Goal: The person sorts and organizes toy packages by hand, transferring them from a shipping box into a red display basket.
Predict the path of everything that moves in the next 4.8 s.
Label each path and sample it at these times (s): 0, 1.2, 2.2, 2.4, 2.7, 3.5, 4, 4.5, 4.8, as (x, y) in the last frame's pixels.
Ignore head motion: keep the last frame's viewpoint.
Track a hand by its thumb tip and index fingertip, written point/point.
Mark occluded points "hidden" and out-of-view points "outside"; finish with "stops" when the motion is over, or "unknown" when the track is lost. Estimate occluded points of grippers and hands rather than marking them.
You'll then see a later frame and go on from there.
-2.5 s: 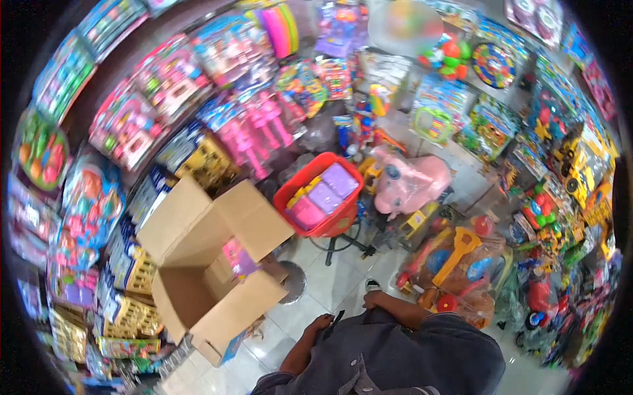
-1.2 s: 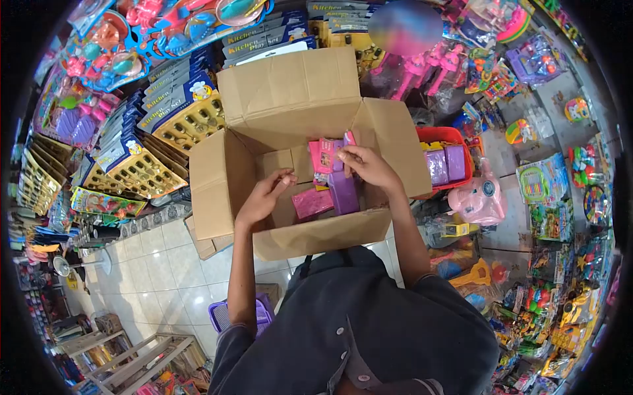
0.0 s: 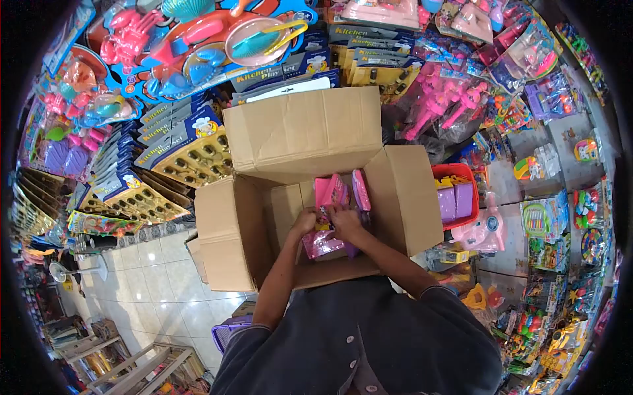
pink toy packet with yellow header: (337, 192) (313, 209) (307, 256) (326, 290) (371, 339) (471, 338) (489, 296) (471, 206) (462, 200)
pink toy packet with yellow header: (360, 190) (350, 192) (369, 266) (380, 306) (396, 349) (473, 347) (494, 308) (502, 226) (498, 207)
left hand: (318, 213)/(322, 214) (308, 215)/(309, 202) (288, 240)/(296, 234) (306, 269)/(322, 265) (354, 321)/(370, 324) (470, 332)/(477, 331) (494, 283)/(493, 281) (461, 192)/(461, 194) (460, 189)/(458, 187)
right hand: (330, 228)/(332, 208) (358, 193)/(363, 186) (386, 278)/(390, 271) (404, 322)/(412, 320) (419, 360)/(427, 361) (480, 356)/(487, 354) (508, 310)/(511, 306) (518, 229)/(519, 227) (513, 205)/(515, 199)

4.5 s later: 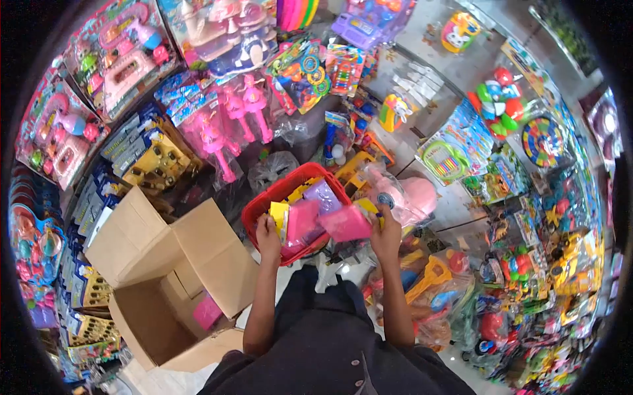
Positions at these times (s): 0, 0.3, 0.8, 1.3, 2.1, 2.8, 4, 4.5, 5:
pink toy packet with yellow header: (298, 221) (286, 219) (282, 231) (282, 233) (280, 230) (278, 237) stops
pink toy packet with yellow header: (349, 222) (339, 198) (309, 217) (301, 217) stops
left hand: (270, 217)/(275, 217) (272, 212)/(273, 209) (269, 205)/(271, 202) (284, 226)/(261, 213) (288, 224)/(261, 217) (288, 231)/(264, 216) (285, 315)/(293, 305) (228, 349)/(235, 338) (155, 342)/(158, 335)
right hand: (374, 214)/(377, 209) (356, 185)/(356, 175) (301, 197)/(295, 190) (304, 219)/(305, 188) (304, 220)/(305, 195) (308, 215)/(310, 201) (320, 294)/(315, 288) (271, 339)/(267, 333) (174, 319)/(173, 314)

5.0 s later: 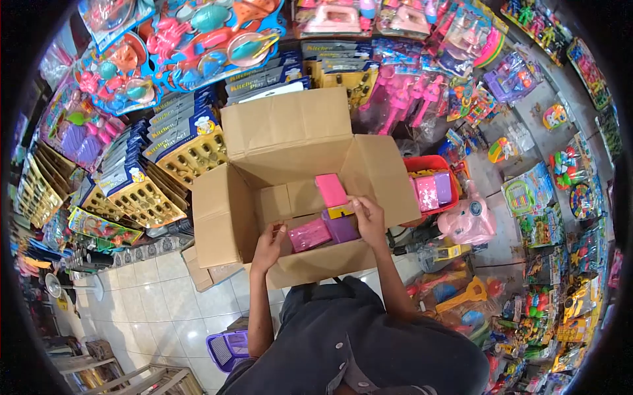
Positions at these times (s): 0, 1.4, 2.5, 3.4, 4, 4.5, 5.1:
pink toy packet with yellow header: (309, 235) (309, 235) (294, 235) (306, 191) (435, 245) (484, 258) (468, 202)
pink toy packet with yellow header: (332, 193) (332, 193) (329, 180) (375, 194) (473, 265) (486, 289) (492, 214)
left hand: (284, 226)/(284, 223) (292, 229)/(292, 229) (300, 225)/(297, 224) (291, 176)/(289, 176) (417, 230)/(418, 225) (471, 253)/(475, 250) (457, 194)/(457, 192)
right hand: (356, 201)/(350, 199) (337, 200)/(342, 207) (336, 182)/(337, 184) (415, 202)/(412, 199) (483, 263)/(484, 259) (492, 286)/(493, 283) (499, 218)/(498, 218)

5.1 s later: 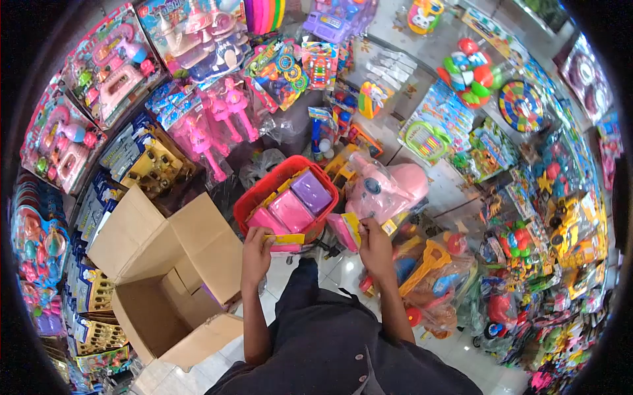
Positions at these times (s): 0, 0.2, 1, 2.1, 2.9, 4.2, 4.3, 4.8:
pink toy packet with yellow header: (286, 243) (280, 214) (263, 193) (268, 186) (261, 190) (256, 200) stops
pink toy packet with yellow header: (344, 231) (323, 200) (306, 169) (304, 165) (291, 166) stops
left hand: (271, 238)/(271, 234) (264, 213)/(265, 208) (264, 175)/(269, 177) (267, 189)/(263, 179) (269, 189)/(264, 179) (276, 192)/(268, 186) (275, 194)/(268, 188) (310, 209)/(308, 202)
right hand: (362, 228)/(363, 226) (343, 189)/(344, 188) (325, 157)/(321, 159) (316, 156)/(314, 157) (294, 169)/(293, 157) (294, 185)/(294, 167) (294, 186)/(293, 169) (312, 224)/(315, 211)

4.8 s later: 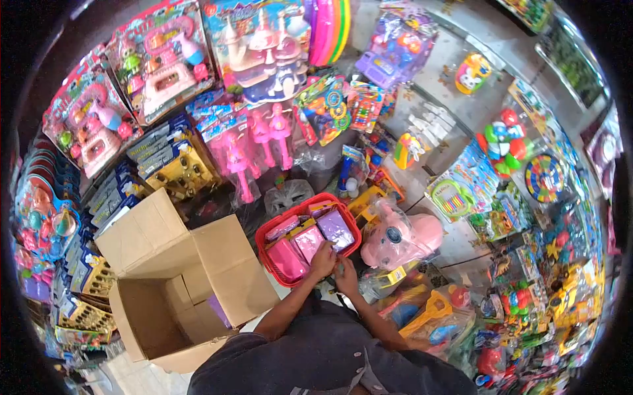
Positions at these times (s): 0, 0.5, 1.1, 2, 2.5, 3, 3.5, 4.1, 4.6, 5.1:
purple toy packet with yellow header: (219, 310) (219, 310) (219, 310) (223, 308) (217, 307) (170, 300) (209, 320) (336, 316) (321, 262) (299, 236)
left hand: (335, 250)/(334, 243) (325, 317)/(328, 313) (242, 331)/(247, 327) (224, 305)/(224, 300) (210, 301)/(213, 302) (166, 299)/(171, 292) (201, 321)/(201, 304) (315, 327)/(311, 309) (310, 273)/(307, 261) (290, 252)/(277, 245)
right hand: (334, 265)/(339, 253) (355, 314)/(357, 304) (284, 325)/(282, 314) (222, 291)/(232, 287) (224, 294)/(233, 294) (192, 308)/(186, 295) (236, 322)/(242, 303) (346, 330)/(350, 314) (332, 278)/(336, 266) (313, 242)/(319, 233)

